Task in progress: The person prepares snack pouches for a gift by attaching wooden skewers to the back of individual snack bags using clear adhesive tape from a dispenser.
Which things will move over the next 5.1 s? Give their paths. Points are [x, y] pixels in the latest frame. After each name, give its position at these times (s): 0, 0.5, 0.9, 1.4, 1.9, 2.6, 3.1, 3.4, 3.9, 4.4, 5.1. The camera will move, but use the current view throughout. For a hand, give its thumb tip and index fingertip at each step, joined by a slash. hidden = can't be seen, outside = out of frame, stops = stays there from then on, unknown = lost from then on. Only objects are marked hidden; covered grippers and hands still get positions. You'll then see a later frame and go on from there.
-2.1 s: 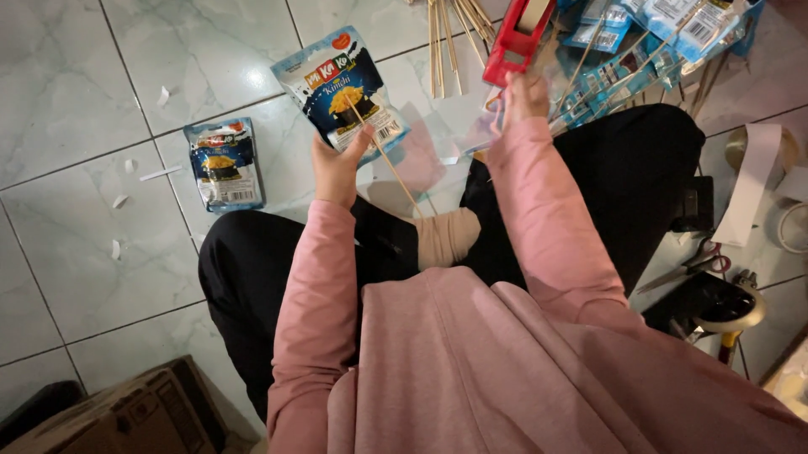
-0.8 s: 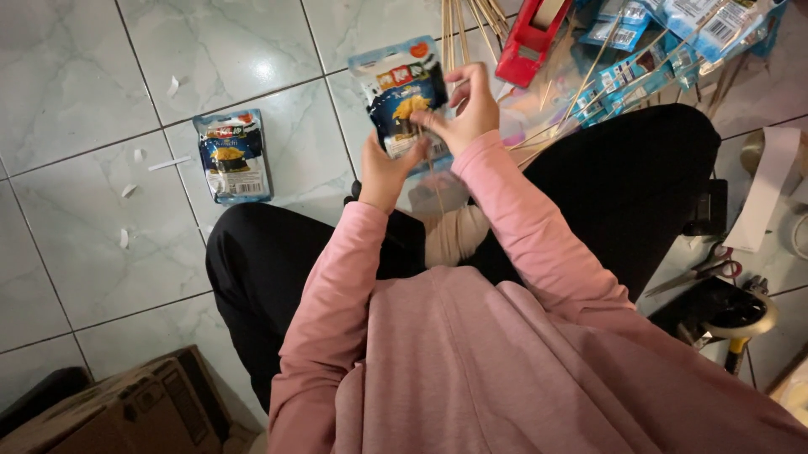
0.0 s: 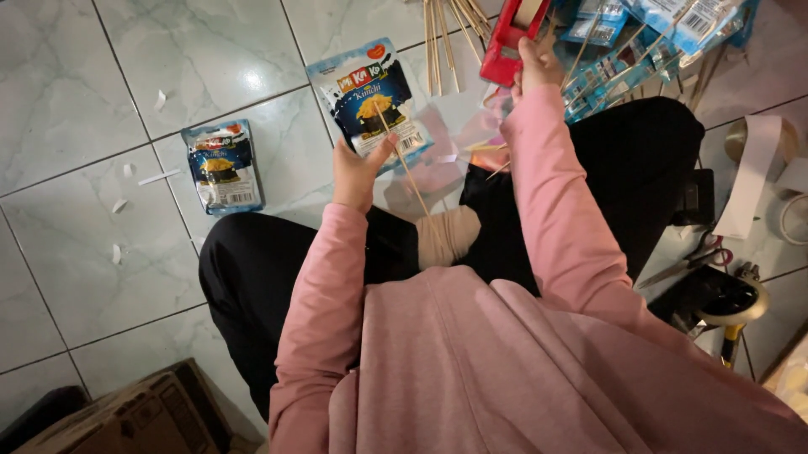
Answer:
blue kimchi snack pouch: [369, 106] [364, 100] [375, 109] [377, 109] [427, 66] outside stops
blue kimchi snack pouch: [222, 168] [222, 168] [222, 168] [222, 168] [222, 168] [275, 136] [304, 95] [312, 89] [332, 90] [359, 98] [352, 100]
wooden skewer: [403, 161] [401, 159] [409, 167] [413, 169] [464, 160] hidden hidden hidden hidden hidden hidden
left hand: [395, 135]/[377, 118] [395, 132]/[379, 117] [408, 147]/[394, 125] [404, 140]/[393, 118] [382, 134]/[355, 98] [290, 147]/[261, 146] [332, 123]/[319, 111] [338, 123]/[326, 105] [353, 112]/[340, 91] [386, 136]/[358, 98] [369, 119]/[362, 120]
right hand: [525, 39]/[527, 49] [494, 83]/[493, 87] [404, 135]/[412, 130] [391, 138]/[409, 113] [478, 87]/[481, 89] [503, 29]/[501, 28] [434, 86]/[440, 83] [457, 81]/[451, 76] [466, 97]/[472, 98] [419, 117]/[432, 109] [407, 126]/[418, 123]

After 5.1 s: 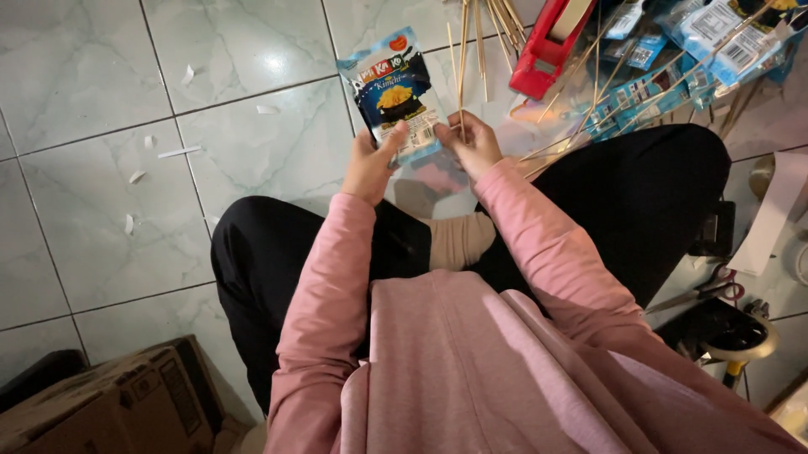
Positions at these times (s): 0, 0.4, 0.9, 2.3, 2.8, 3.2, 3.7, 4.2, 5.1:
blue kimchi snack pouch: [394, 97] [364, 89] [370, 89] [382, 97] [390, 95] [433, 108] [441, 110] [451, 122] [423, 115]
wooden skewer: [456, 86] [428, 150] [406, 142] [403, 149] [410, 151] [440, 169] [446, 176] [450, 188] [435, 182]
left hand: [403, 118]/[394, 117] [388, 106]/[381, 111] [396, 107]/[385, 110] [394, 123]/[388, 111] [407, 116]/[393, 112] [446, 137]/[429, 127] [453, 145]/[436, 127] [451, 153]/[442, 133] [427, 139]/[415, 125]
right hand: [437, 127]/[448, 125] [422, 150]/[421, 150] [417, 171]/[411, 168] [555, 71]/[554, 83] [508, 94]/[515, 97] [454, 104]/[459, 109] [447, 111]/[451, 112] [443, 112]/[482, 97] [560, 64]/[561, 66]

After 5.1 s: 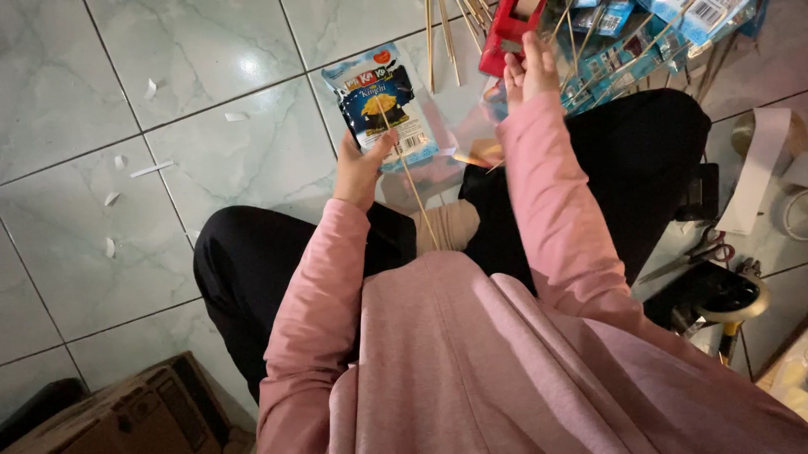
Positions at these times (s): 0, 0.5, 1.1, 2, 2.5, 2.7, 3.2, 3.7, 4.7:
blue kimchi snack pouch: [379, 107] [377, 102] [391, 108] [559, 28] hidden hidden hidden hidden hidden
wooden skewer: [408, 174] [405, 171] [415, 175] [515, 118] hidden hidden hidden hidden hidden
left hand: [393, 131]/[382, 117] [397, 128]/[380, 119] [407, 139]/[389, 116] [407, 141]/[391, 108] [375, 132]/[376, 122] [373, 130]/[375, 122] [413, 174]/[411, 136] [476, 190]/[468, 136] [516, 94]/[518, 70]
right hand: [525, 39]/[526, 40] [449, 93]/[451, 92] [394, 132]/[408, 117] [593, 32]/[592, 23] unknown

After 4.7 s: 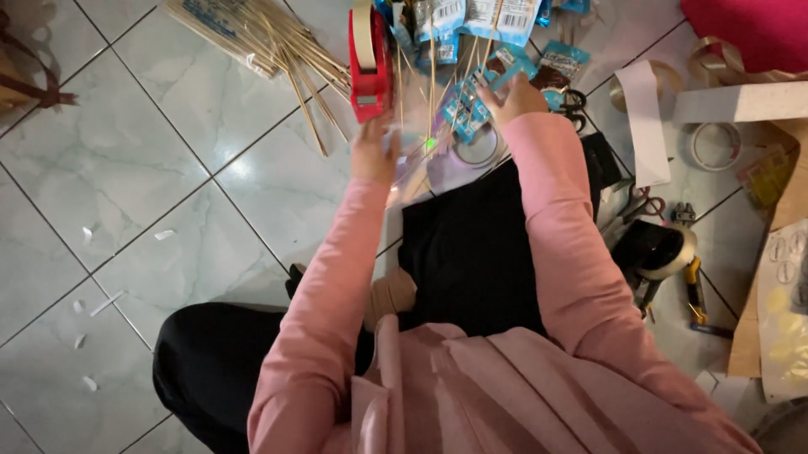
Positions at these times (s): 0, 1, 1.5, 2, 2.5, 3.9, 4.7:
red tape dispenser: [369, 63] [369, 63] [368, 59] outside outside [322, 30] [322, 30]
bunch of blue snack packets on skewers: [480, 35] outside outside outside outside [536, 20] [536, 20]
pack of butterfly decorations: hidden [418, 71] [418, 71] [418, 71] [418, 71] [407, 82] [252, 197]
iridescent plastic packet: [414, 161] [411, 158] [409, 156] [409, 156] [409, 156] [409, 156] [374, 169]
black-handled scissors: [563, 108] [563, 108] [563, 108] [563, 108] [563, 108] [520, 108] [528, 114]
plastic bag of wooden skewers: [246, 32] [246, 32] [246, 32] [246, 32] outside [247, 39] [247, 39]
left hand: [395, 134]/[388, 114] [457, 94]/[432, 60] [391, 89]/[344, 74] [355, 30]/[332, 22] [344, 6]/outside [405, 102]/[366, 93] [257, 199]/[235, 204]
right hand: [474, 93]/[494, 102] [426, 42]/[462, 55] [432, 57]/[473, 41] [512, 16]/[529, 18] [506, 19]/[533, 7] [493, 106]/[516, 114] [384, 174]/[399, 135]

